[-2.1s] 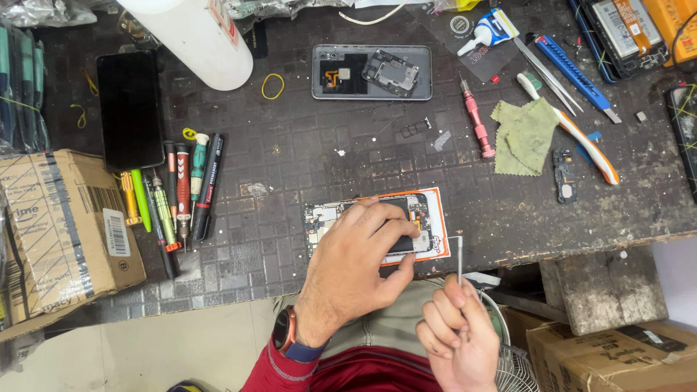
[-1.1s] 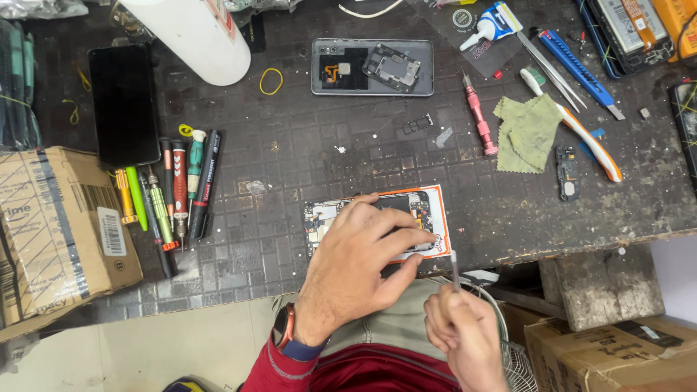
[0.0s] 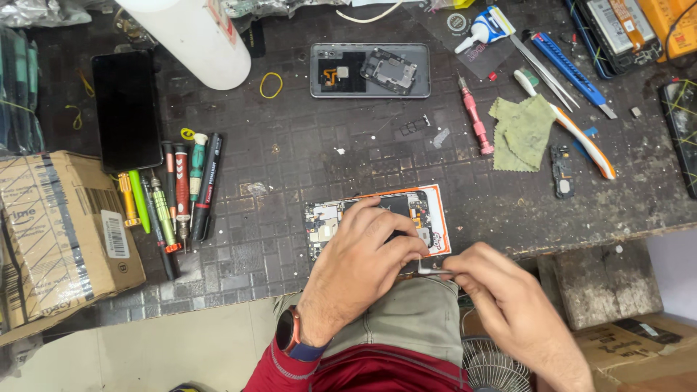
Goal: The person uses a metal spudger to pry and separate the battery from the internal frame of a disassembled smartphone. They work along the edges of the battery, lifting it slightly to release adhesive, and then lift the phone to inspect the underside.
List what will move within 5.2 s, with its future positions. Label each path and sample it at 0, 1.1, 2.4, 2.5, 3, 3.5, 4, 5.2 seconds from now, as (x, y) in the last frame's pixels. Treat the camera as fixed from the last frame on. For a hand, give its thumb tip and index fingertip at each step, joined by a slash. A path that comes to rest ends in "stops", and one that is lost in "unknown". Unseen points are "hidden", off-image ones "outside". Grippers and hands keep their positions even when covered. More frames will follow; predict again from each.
flat metal spudger: (444, 272) (447, 254) (430, 254) (423, 259) (434, 229) (434, 240) (440, 232) (447, 266)
left hand: (410, 258)/(418, 249) (407, 255)/(415, 244) (401, 254)/(410, 250) (405, 249)/(413, 247) (406, 247)/(411, 245) (396, 242)/(409, 243) (405, 247)/(406, 246) (417, 253)/(416, 244)
right hand: (461, 280)/(447, 265) (476, 278)/(458, 251) (460, 266)/(437, 249) (454, 269)/(432, 251) (452, 242)/(444, 226) (462, 260)/(440, 244) (458, 245)/(450, 226) (444, 276)/(456, 274)

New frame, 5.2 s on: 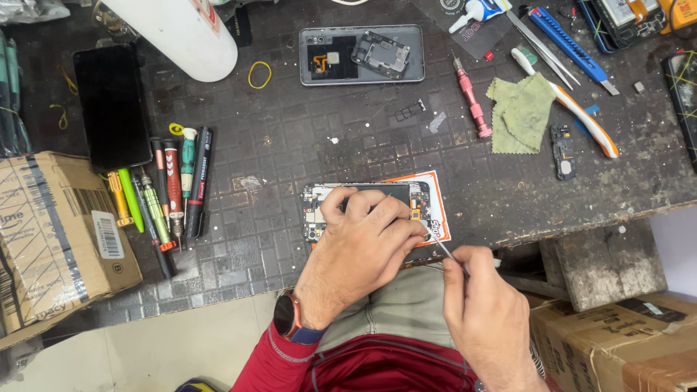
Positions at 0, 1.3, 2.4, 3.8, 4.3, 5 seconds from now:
flat metal spudger: (449, 254) (448, 258) (438, 263) (423, 268) (425, 252) (425, 284)
left hand: (417, 242)/(416, 232) (409, 249)/(417, 229) (410, 252)/(416, 234) (431, 277)/(417, 269) (437, 253)/(417, 260) (429, 259)/(416, 269)
right hand: (446, 263)/(458, 261) (449, 269)/(446, 278) (441, 271)/(436, 284) (441, 273)/(418, 285) (433, 302)/(419, 290) (437, 292)/(410, 294)

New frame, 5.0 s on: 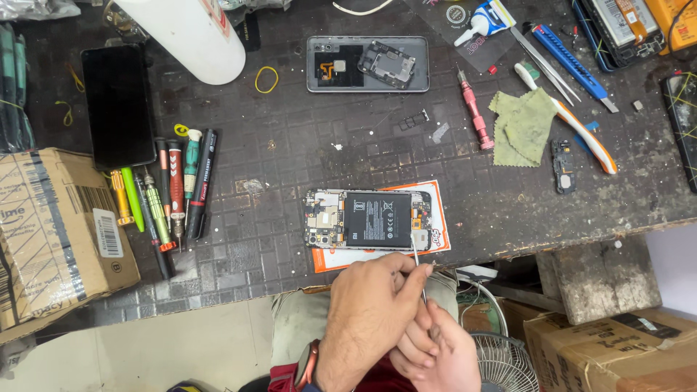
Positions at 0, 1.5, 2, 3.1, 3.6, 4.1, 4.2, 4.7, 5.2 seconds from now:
flat metal spudger: (423, 292) (412, 260) (416, 304) (415, 308) (416, 305) (419, 311) (414, 308) (417, 315) (417, 320)
left hand: (428, 267)/(415, 277) (421, 265)/(411, 283) (422, 265)/(412, 284) (421, 262)/(404, 286) (425, 264)/(407, 288) stops
right hand: (434, 300)/(407, 301) (412, 330)/(407, 312) (419, 323)/(405, 324) (408, 337)/(408, 324) (415, 332)/(403, 340) (421, 330)/(410, 337) (413, 331)/(403, 342) (411, 331)/(402, 338) (413, 335)/(412, 337)

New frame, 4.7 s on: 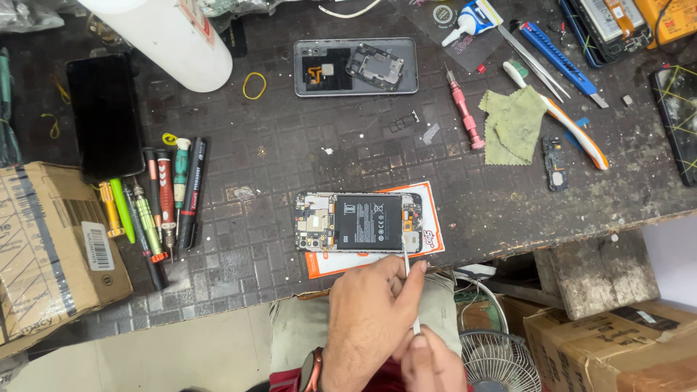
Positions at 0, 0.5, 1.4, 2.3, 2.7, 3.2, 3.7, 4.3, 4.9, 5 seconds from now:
flat metal spudger: (415, 316) (415, 321) (413, 308) (417, 310) (412, 312) (416, 315) (405, 320) (410, 302) (416, 299) (413, 304)
right hand: (410, 332)/(401, 339) (412, 336)/(412, 338) (412, 339)/(400, 356) (422, 342)/(427, 338) (411, 335)/(394, 338) (430, 337)/(417, 337) (401, 341)/(417, 340) (407, 320)/(408, 350) (426, 322)/(413, 341) (415, 322)/(415, 347)

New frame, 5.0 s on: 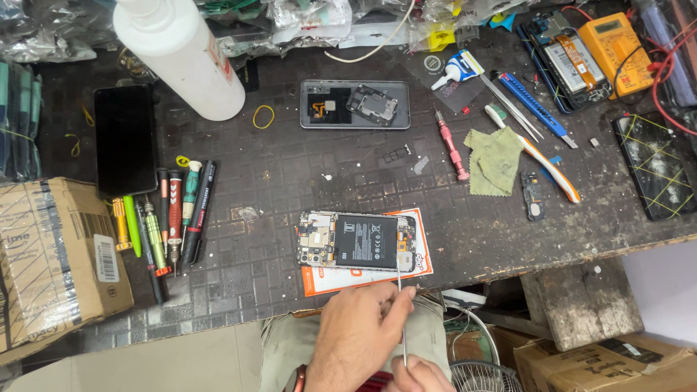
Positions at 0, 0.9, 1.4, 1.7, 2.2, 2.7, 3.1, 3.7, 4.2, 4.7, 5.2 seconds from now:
flat metal spudger: (404, 330) (401, 286) (402, 332) (410, 324) (407, 326) (403, 326) (404, 321) (410, 324) (416, 317) stops
left hand: (410, 293)/(400, 311) (409, 287)/(402, 314) (411, 292)/(407, 312) (416, 294)/(405, 314) (414, 298)/(398, 312) (410, 299)/(406, 309) (403, 301)/(403, 304) (405, 301)/(404, 305) (411, 294)/(406, 299) (407, 299)/(409, 292) (413, 298)/(406, 303)
right hand: (406, 350)/(405, 376) (407, 347)/(400, 372) (406, 351)/(421, 385) (417, 349)/(436, 382) (413, 351)/(401, 362) (413, 349)/(409, 383) (407, 340)/(409, 375) (414, 339)/(429, 370) (422, 333)/(417, 362) (417, 332)/(431, 362) (413, 331)/(407, 334)

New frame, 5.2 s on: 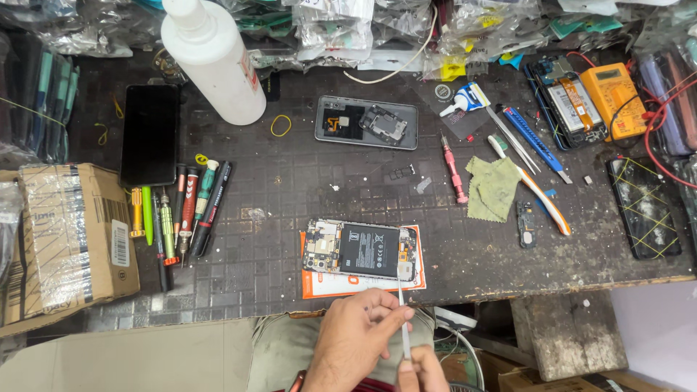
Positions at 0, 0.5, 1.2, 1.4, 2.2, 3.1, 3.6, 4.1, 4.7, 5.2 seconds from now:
flat metal spudger: (404, 329) (406, 327) (407, 332) (407, 333) (410, 330) (416, 314) (413, 311) (463, 294) (432, 354) outside
left hand: (408, 312)/(400, 317) (401, 304)/(406, 301) (408, 309)/(403, 317) (404, 307)/(406, 310) (397, 300)/(392, 286) (393, 284)/(399, 270) (399, 282)/(400, 271) (395, 278)/(396, 271) (391, 331)/(390, 296) outside
right hand: (404, 345)/(398, 348) (409, 353)/(406, 375) (414, 353)/(400, 363) (410, 350)/(418, 379) (418, 353)/(413, 371) (431, 324)/(423, 358) (424, 327)/(410, 356) (456, 319)/(446, 325) (449, 368)/(450, 375) outside

